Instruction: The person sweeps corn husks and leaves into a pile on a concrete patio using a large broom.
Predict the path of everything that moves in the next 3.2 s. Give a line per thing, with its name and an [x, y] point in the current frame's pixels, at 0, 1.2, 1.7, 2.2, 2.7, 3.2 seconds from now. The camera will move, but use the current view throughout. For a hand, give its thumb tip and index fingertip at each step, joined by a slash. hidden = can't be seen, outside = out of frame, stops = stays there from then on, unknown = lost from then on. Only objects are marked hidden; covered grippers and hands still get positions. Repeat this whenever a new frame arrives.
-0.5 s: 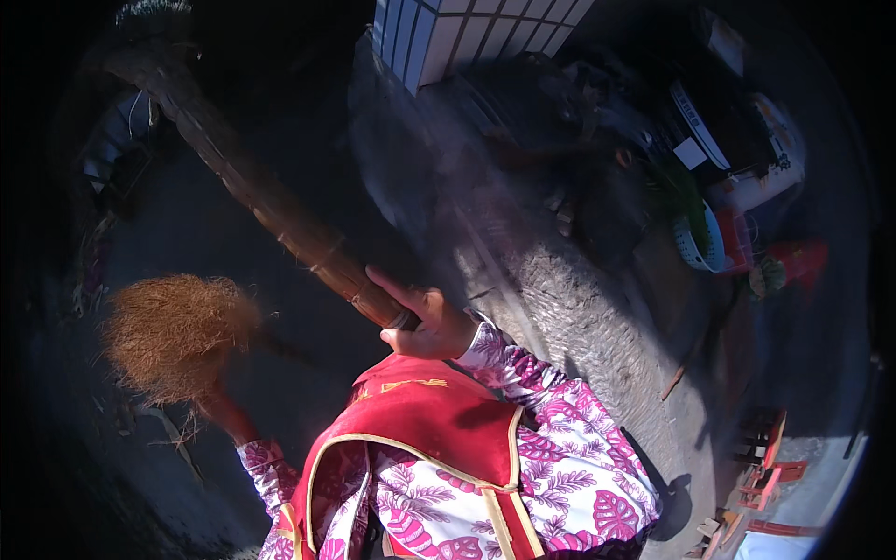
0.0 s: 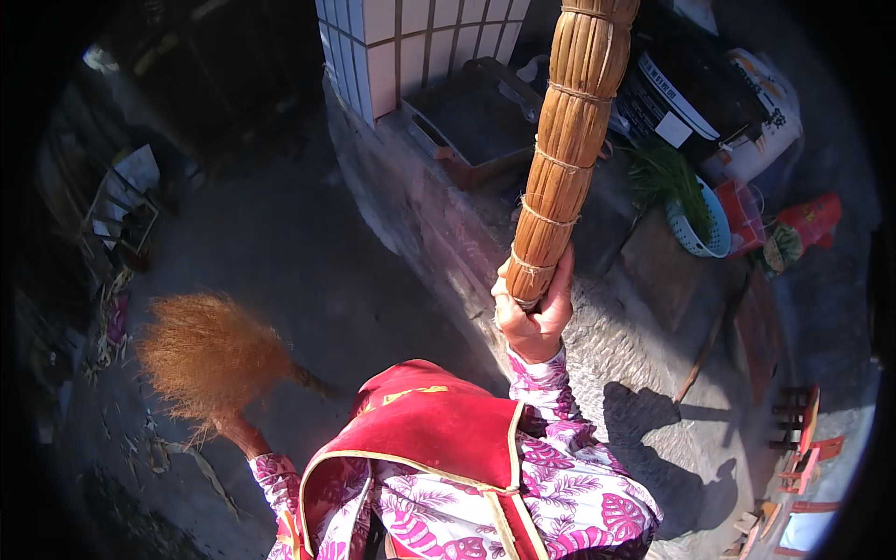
large bushy twig broom: hidden [193, 343] [130, 367] [86, 384] [159, 506] [289, 553]
straw broom with thick banded handle: [571, 133] [511, 207] [511, 207] [511, 207] hidden hidden
right hand: [504, 290]/[554, 236] [377, 320]/[370, 285] [251, 325]/[246, 276] [162, 376]/[155, 366] [222, 458]/[211, 448] [316, 443]/[295, 439]

